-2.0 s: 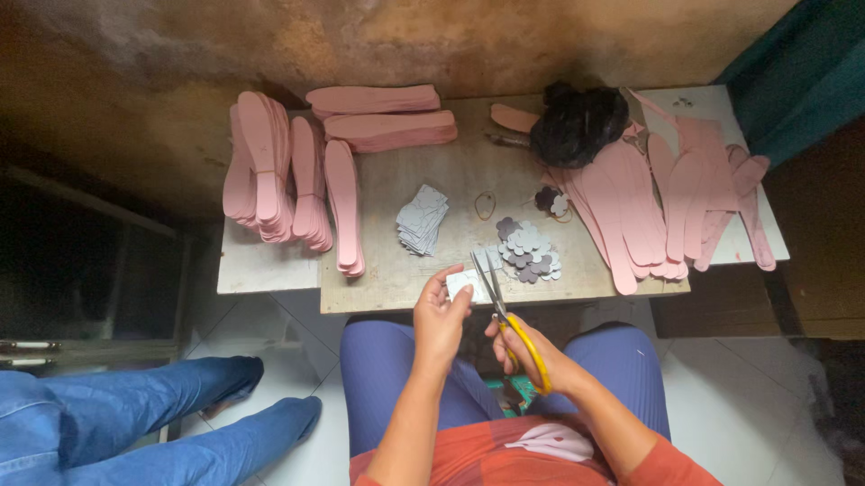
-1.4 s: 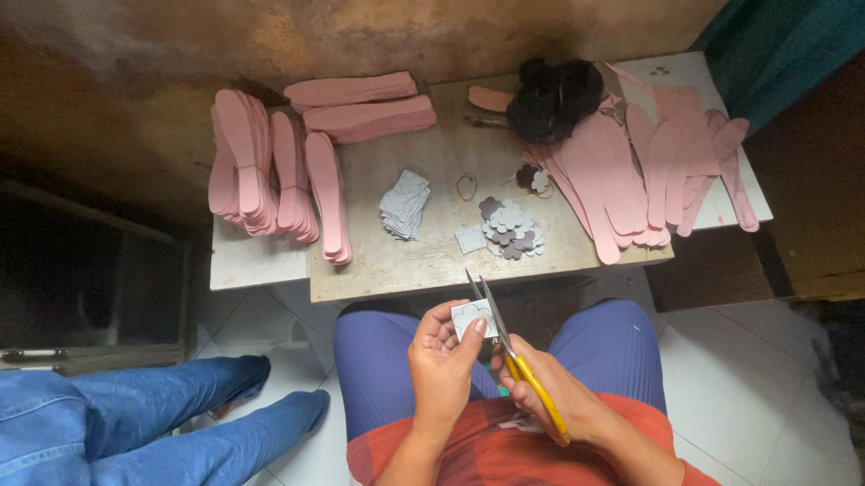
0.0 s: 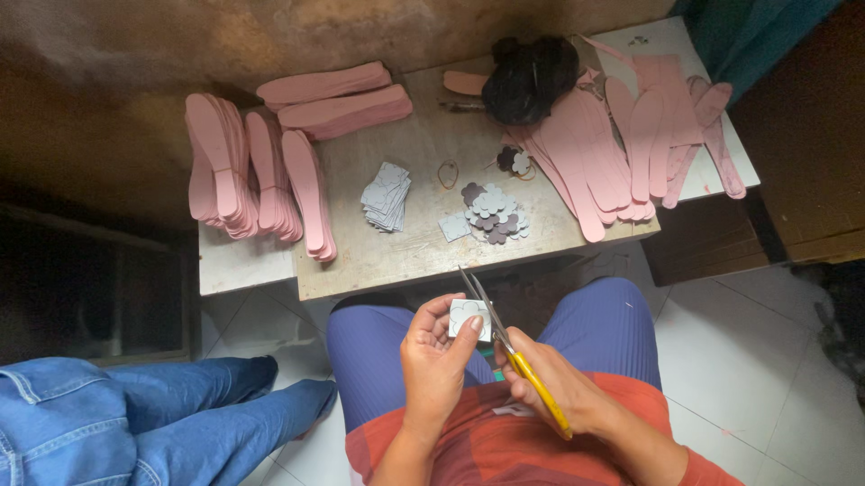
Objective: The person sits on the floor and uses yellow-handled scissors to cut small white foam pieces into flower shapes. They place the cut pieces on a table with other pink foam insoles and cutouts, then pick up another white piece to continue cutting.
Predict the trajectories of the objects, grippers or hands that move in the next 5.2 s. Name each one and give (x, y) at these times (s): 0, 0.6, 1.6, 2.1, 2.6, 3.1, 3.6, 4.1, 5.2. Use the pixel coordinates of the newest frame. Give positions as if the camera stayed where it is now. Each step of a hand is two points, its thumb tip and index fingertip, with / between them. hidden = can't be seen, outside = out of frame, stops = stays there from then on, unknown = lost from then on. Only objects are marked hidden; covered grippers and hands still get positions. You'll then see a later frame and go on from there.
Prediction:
small white foam piece: (469, 319) (467, 311) (468, 313) (477, 316) (476, 317) (484, 321) (499, 323) (496, 321) (492, 336)
left hand: (474, 322)/(462, 297) (477, 319)/(457, 290) (475, 327)/(457, 295) (478, 326)/(467, 301) (474, 324)/(465, 297) (476, 322)/(470, 307) (506, 335)/(502, 340) (506, 336)/(502, 339) (490, 336)/(484, 318)
right hand: (506, 385)/(504, 362) (506, 385)/(511, 365) (508, 394)/(518, 365) (517, 397)/(504, 360) (510, 396)/(519, 369) (528, 387)/(491, 348) (537, 388)/(492, 328) (527, 389)/(493, 330) (525, 397)/(507, 358)

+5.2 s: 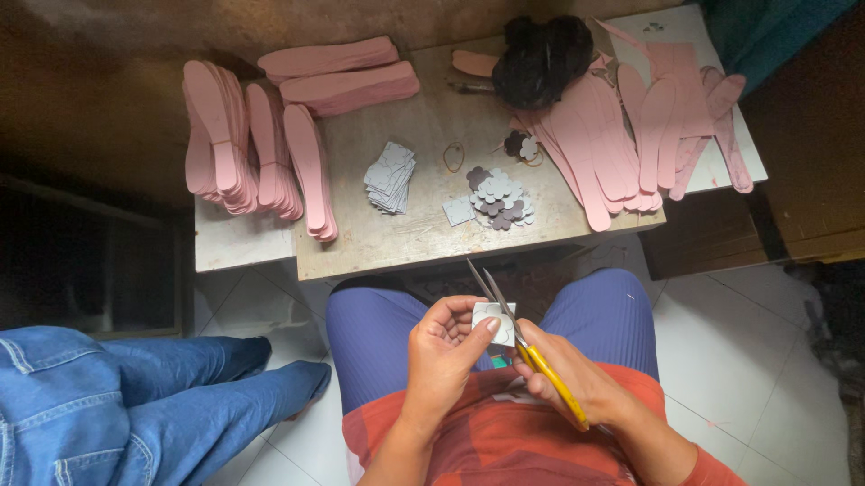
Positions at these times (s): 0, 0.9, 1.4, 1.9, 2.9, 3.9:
small white foam piece: (493, 323) (483, 322) (475, 320) (463, 319) (482, 304) (480, 305)
left hand: (492, 323)/(486, 304) (482, 316)/(479, 299) (474, 314)/(461, 285) (463, 310)/(450, 294) (487, 311)/(468, 287) (481, 311)/(461, 285)
right hand: (527, 384)/(508, 346) (518, 381)/(502, 345) (523, 383)/(508, 355) (521, 388)/(524, 365) (525, 373)/(511, 350) (525, 383)/(508, 353)

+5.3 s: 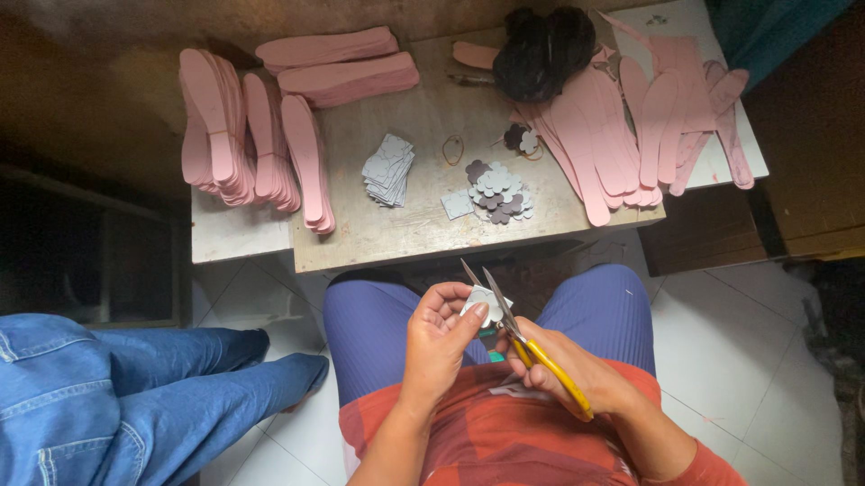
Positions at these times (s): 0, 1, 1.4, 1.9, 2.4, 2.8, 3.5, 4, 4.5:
small white foam piece: (485, 306) (503, 313) (495, 317) (490, 319) (478, 308) (483, 314) (469, 305) (480, 306) (472, 302)
left hand: (478, 308)/(471, 290) (503, 316)/(497, 318) (498, 310)/(494, 300) (493, 317)/(488, 300) (475, 305)/(469, 288) (484, 311)/(477, 293) (474, 304)/(458, 275) (492, 312)/(472, 281) (482, 308)/(459, 276)
right hand: (529, 375)/(498, 345) (534, 372)/(497, 320) (529, 374)/(507, 332) (523, 378)/(506, 333) (521, 375)/(517, 352) (528, 376)/(512, 344) (517, 375)/(518, 356) (523, 376)/(515, 344) (518, 379)/(519, 352)

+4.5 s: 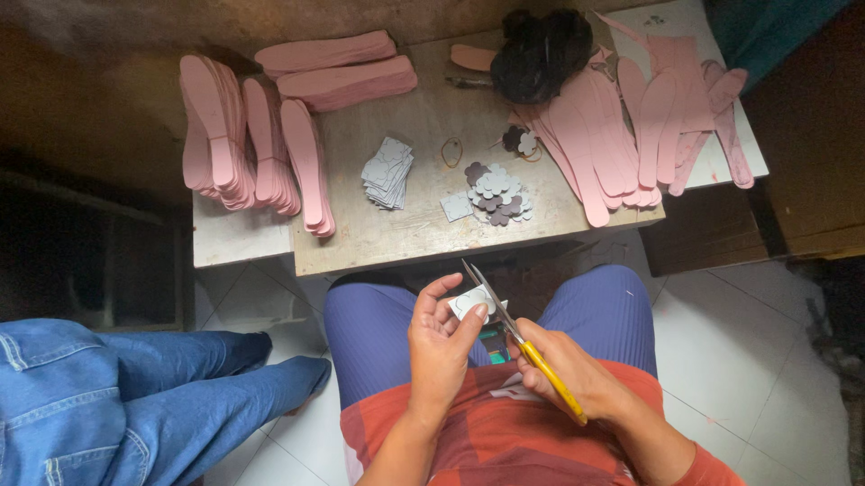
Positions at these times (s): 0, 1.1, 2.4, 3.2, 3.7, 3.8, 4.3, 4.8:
small white foam piece: (472, 304) (469, 300) (472, 302) (501, 312) (503, 312) (499, 311) (498, 318) (490, 316)
left hand: (482, 310)/(459, 278) (469, 310)/(444, 274) (467, 308)/(448, 276) (507, 319)/(502, 315) (508, 320)/(500, 324) (505, 320)/(499, 320) (503, 320)/(499, 308) (493, 318)/(485, 299)
right hand: (518, 381)/(520, 353) (518, 385)/(522, 360) (519, 385)/(524, 363) (541, 373)/(494, 320) (536, 378)/(497, 324) (537, 375)/(503, 341) (529, 376)/(506, 323) (528, 379)/(515, 344)

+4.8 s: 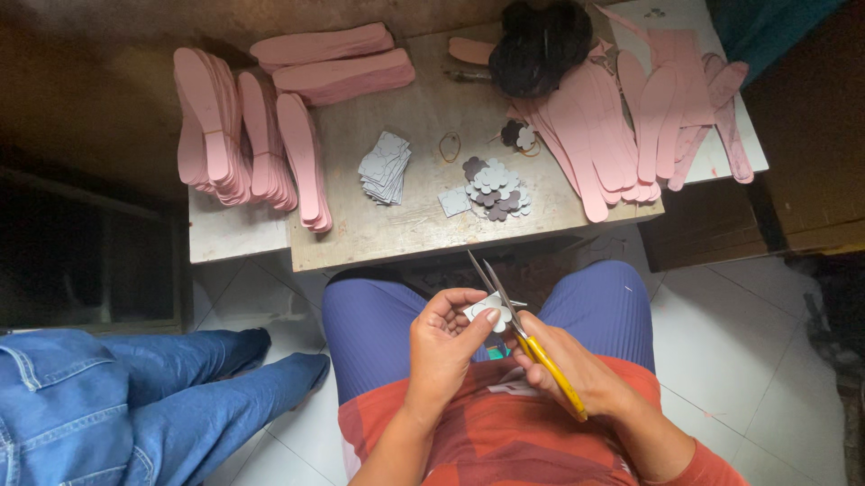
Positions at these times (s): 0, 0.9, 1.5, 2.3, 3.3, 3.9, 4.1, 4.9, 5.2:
small white foam piece: (488, 312) (480, 313) (474, 309) (483, 307) (479, 297) stops
left hand: (491, 313)/(483, 294) (483, 312)/(479, 294) (476, 309)/(465, 284) (490, 312)/(474, 281) (489, 307)/(468, 274) (481, 307)/(462, 275) (483, 307)/(463, 274) (475, 308)/(456, 275) (472, 305)/(450, 274)
right hand: (526, 375)/(513, 339) (522, 379)/(514, 348) (521, 376)/(518, 353) (524, 376)/(515, 342) (512, 366)/(513, 344) (515, 377)/(519, 341) (518, 378)/(519, 344) (511, 384)/(525, 355) (515, 381)/(521, 354)

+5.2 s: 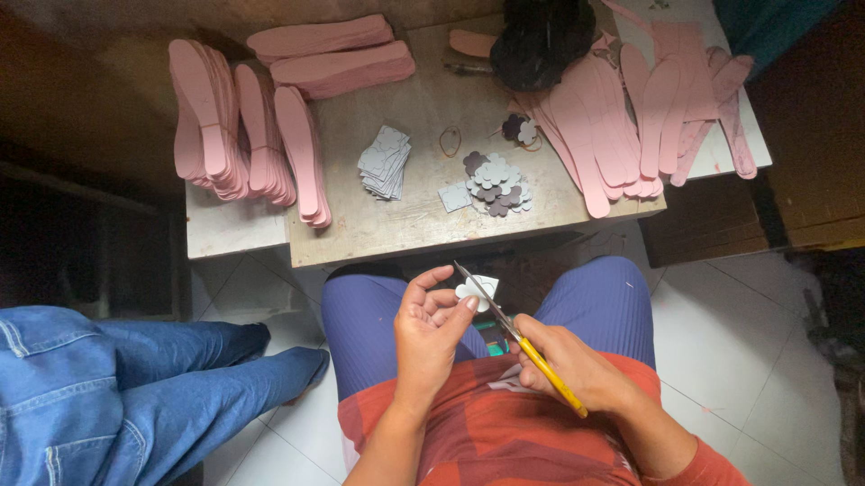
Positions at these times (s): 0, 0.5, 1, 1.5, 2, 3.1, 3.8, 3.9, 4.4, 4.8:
small white foam piece: (476, 293) (486, 299) (492, 303) (506, 307) (505, 307) (494, 310) (489, 313) (486, 313) (480, 308) (480, 305)
left hand: (472, 302)/(450, 270) (479, 306)/(459, 280) (489, 309)/(480, 287) (503, 310)/(499, 303) (505, 311)/(495, 310) (494, 309)/(488, 295) (489, 308)/(478, 284) (488, 307)/(475, 284) (481, 306)/(462, 281) (484, 308)/(464, 281)
right hand: (516, 378)/(522, 351) (515, 378)/(522, 351) (535, 373)/(492, 315) (550, 366)/(496, 314) (538, 368)/(506, 322) (521, 373)/(522, 337) (519, 377)/(523, 344) (515, 376)/(522, 344) (512, 370)/(516, 346) (508, 368)/(510, 337)

